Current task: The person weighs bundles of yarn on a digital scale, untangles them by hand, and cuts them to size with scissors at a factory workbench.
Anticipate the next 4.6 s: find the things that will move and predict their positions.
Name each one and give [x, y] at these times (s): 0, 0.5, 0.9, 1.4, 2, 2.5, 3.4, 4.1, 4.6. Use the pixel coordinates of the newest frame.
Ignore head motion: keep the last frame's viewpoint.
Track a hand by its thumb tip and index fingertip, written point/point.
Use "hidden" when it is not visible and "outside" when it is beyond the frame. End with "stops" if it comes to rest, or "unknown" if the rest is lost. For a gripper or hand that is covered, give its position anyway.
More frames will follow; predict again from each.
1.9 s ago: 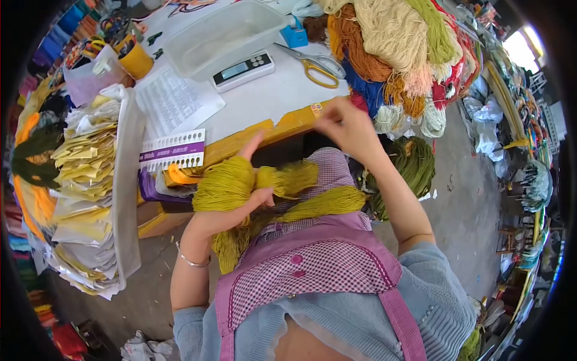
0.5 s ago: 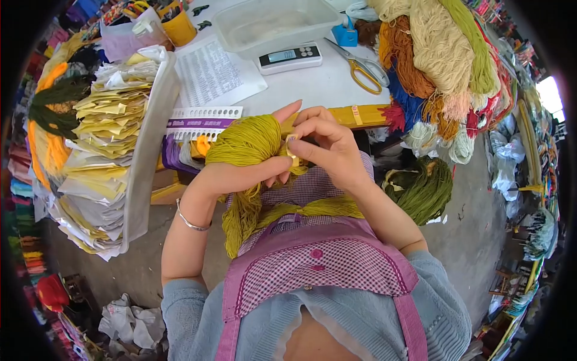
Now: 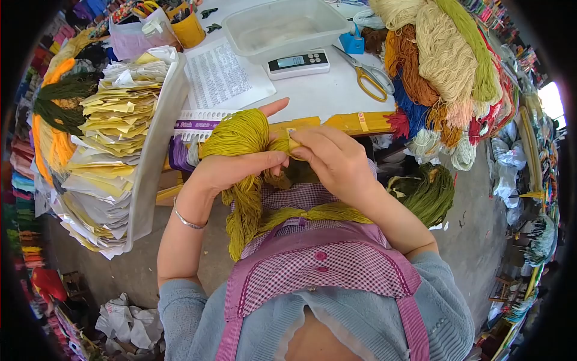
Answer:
banded yellow-green yarn bundle: [283, 149] [298, 169] [283, 164] [278, 150] [267, 158] [260, 161] [255, 135] [262, 162] [295, 222]
loose yellow-green yarn skein: [237, 142] [237, 159] [224, 172] [221, 156] [208, 157] [202, 164] [204, 159] [217, 170] [134, 249]
small paper label: [291, 140] [294, 173] [281, 151] hidden hidden hidden [248, 129] [277, 186] [296, 222]
left hand: [289, 158]/[292, 107] [286, 172]/[290, 156] [280, 161]/[273, 154] [259, 142]/[255, 136] [244, 152]/[243, 147] [234, 154]/[233, 150] [241, 137]/[237, 128] [269, 174]/[258, 154] [159, 252]/[144, 220]
right hand: [300, 153]/[300, 135] [295, 163]/[300, 170] [290, 156]/[283, 149] [346, 66]/[341, 62] [352, 35]/[355, 39] [356, 41]/[356, 44] [274, 140]/[272, 133] [286, 157]/[281, 146] [430, 220]/[422, 194]

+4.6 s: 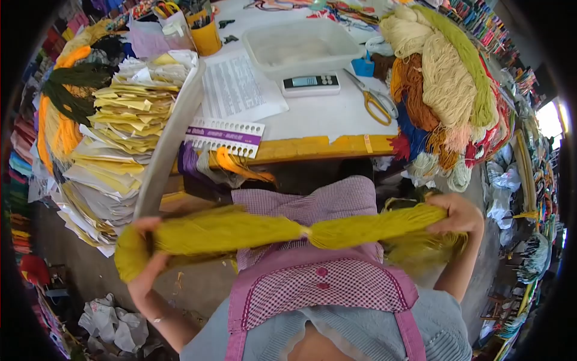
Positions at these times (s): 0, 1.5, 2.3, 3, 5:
yellow-green yarn hank: hidden [127, 176] [200, 141] [228, 110] hidden
loose yellow-green yarn skein: [140, 248] [113, 177] [201, 157] [215, 134] hidden
small paper label: [306, 232] hidden [323, 232] stops
left hand: [165, 253]/[153, 219] [33, 167]/[92, 98] [205, 123]/[225, 113] [235, 130]/[238, 122] unknown
right hand: [427, 235]/[420, 211] [212, 172]/[229, 162] [237, 134]/[231, 136] [262, 111]/[251, 105] unknown

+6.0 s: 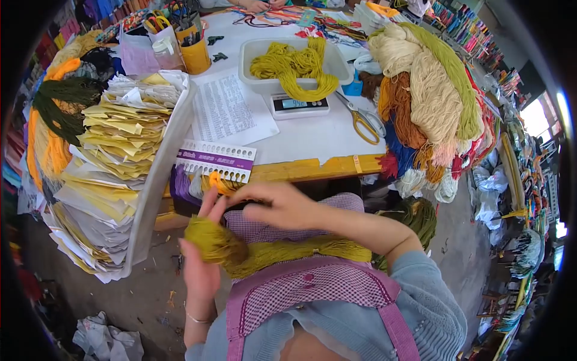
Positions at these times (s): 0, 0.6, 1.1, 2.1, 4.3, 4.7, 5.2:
yellow-green yarn hank: [293, 68] [293, 68] [289, 65] [280, 70] hidden [293, 62] [305, 71]
loose yellow-green yarn skein: [215, 242] [223, 194] [229, 143] [229, 128] hidden [187, 255] [239, 211]
left hand: [183, 236]/[214, 197] [251, 188]/[245, 151] [258, 119]/[267, 119] [268, 105]/[266, 98] unknown
right hand: [250, 212]/[242, 200] [277, 180]/[272, 167] [288, 110]/[293, 113] [288, 93]/[290, 99] unknown

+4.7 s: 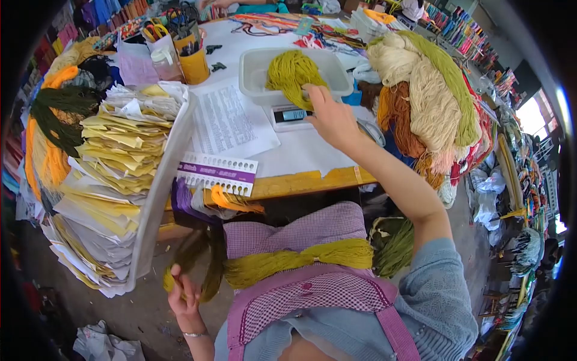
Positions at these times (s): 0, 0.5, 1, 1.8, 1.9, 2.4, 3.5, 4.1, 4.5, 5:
yellow-green yarn hank: [296, 76] [309, 86] [309, 86] [377, 69] [426, 139] [320, 239] [309, 227] [300, 224] [296, 227] [293, 226]
loose yellow-green yarn skein: [191, 269] [246, 228] [237, 215] [192, 267] [193, 272] [280, 221] [267, 216] [260, 218] [258, 221] [255, 215]
small paper label: [358, 174] [358, 174] [358, 174] [358, 174] [358, 174] [358, 174] [358, 174] [352, 176] [294, 207] [294, 212]
left hand: [169, 282]/[175, 266] [264, 235]/[268, 195] [267, 205]/[272, 193] [163, 266]/[157, 211] [169, 281]/[166, 216] [327, 250]/[313, 174] [305, 220]/[293, 178] [297, 217]/[283, 178] [295, 224]/[289, 177] [298, 228]/[291, 181]
right hand: [308, 117]/[310, 91] [269, 224]/[263, 222] [278, 211]/[276, 208] outside unknown

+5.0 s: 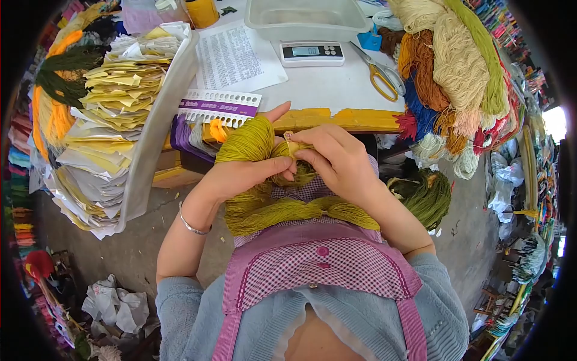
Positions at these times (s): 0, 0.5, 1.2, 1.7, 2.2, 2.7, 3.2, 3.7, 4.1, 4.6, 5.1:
yellow-green yarn hank: [287, 158] [299, 161] [311, 150] [320, 123] [293, 122] [277, 129] [277, 130] [254, 132] [257, 145] [255, 146] [296, 173]
loose yellow-green yarn skein: [245, 144] [246, 152] [234, 164] [226, 145] [215, 148] [206, 153] [211, 153] [215, 154] [225, 156] [231, 158] [217, 156]
small paper label: [289, 143] [296, 171] [289, 148] hidden hidden hidden hidden [259, 133] hidden hidden hidden
left hand: [292, 162]/[290, 109] [294, 166]/[295, 144] [285, 156]/[282, 150] [263, 135]/[262, 132] [251, 143]/[247, 142] [237, 145]/[236, 144] [248, 142]/[247, 142] [250, 138]/[250, 135] [264, 145]/[264, 138] [272, 150]/[261, 132] [249, 140]/[258, 138]
right hand: [304, 154]/[301, 137] [305, 165]/[302, 167] [299, 153]/[291, 145] [362, 63]/[359, 56] [373, 34]/[376, 37] [374, 37]/[374, 40] [384, 44]/[383, 46] [299, 141]/[298, 135] [277, 146]/[278, 137] [285, 145]/[282, 133] [315, 180]/[318, 175]

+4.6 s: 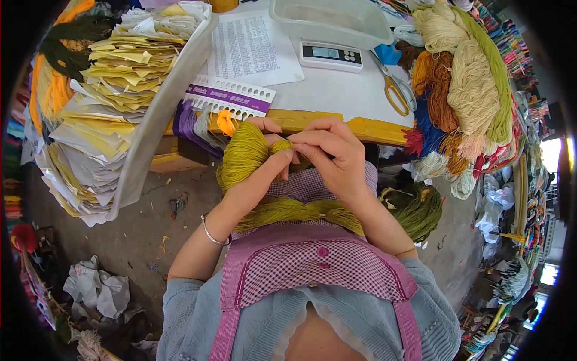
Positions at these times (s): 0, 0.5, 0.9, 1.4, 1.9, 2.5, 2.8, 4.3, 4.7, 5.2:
banded yellow-green yarn bundle: [302, 214] [302, 214] [296, 212] [296, 207] [433, 219] [479, 248] [412, 222] [434, 264] stops
banded yellow-green yarn bundle: [299, 208] [299, 208] [293, 207] [291, 201] [429, 212] [479, 247] [413, 219] [434, 259] stops
yellow-green yarn hank: [282, 150] [303, 176] [315, 189] [312, 191] [428, 244] [476, 248] [416, 219] [431, 260] stops
loose yellow-green yarn skein: [243, 155] [227, 151] [223, 160] [217, 159] [241, 141] [258, 154] [260, 159] [219, 170] [211, 137] [215, 149]
left hand: [288, 153]/[277, 132] [264, 138]/[272, 137] [246, 145]/[259, 145] [238, 143]/[251, 142] [254, 125]/[263, 129] [259, 126]/[264, 135] [251, 131]/[260, 140] [247, 165]/[298, 114] [227, 145]/[207, 104] [148, 132]/[157, 124]
right hand: [301, 148]/[301, 136] [321, 186]/[323, 180] [326, 209]/[330, 200] [308, 217]/[310, 204] [483, 248]/[487, 234] [478, 231]/[484, 233] [389, 203]/[398, 200] [290, 153]/[229, 221] [233, 158]/[214, 91] [282, 138]/[281, 146]

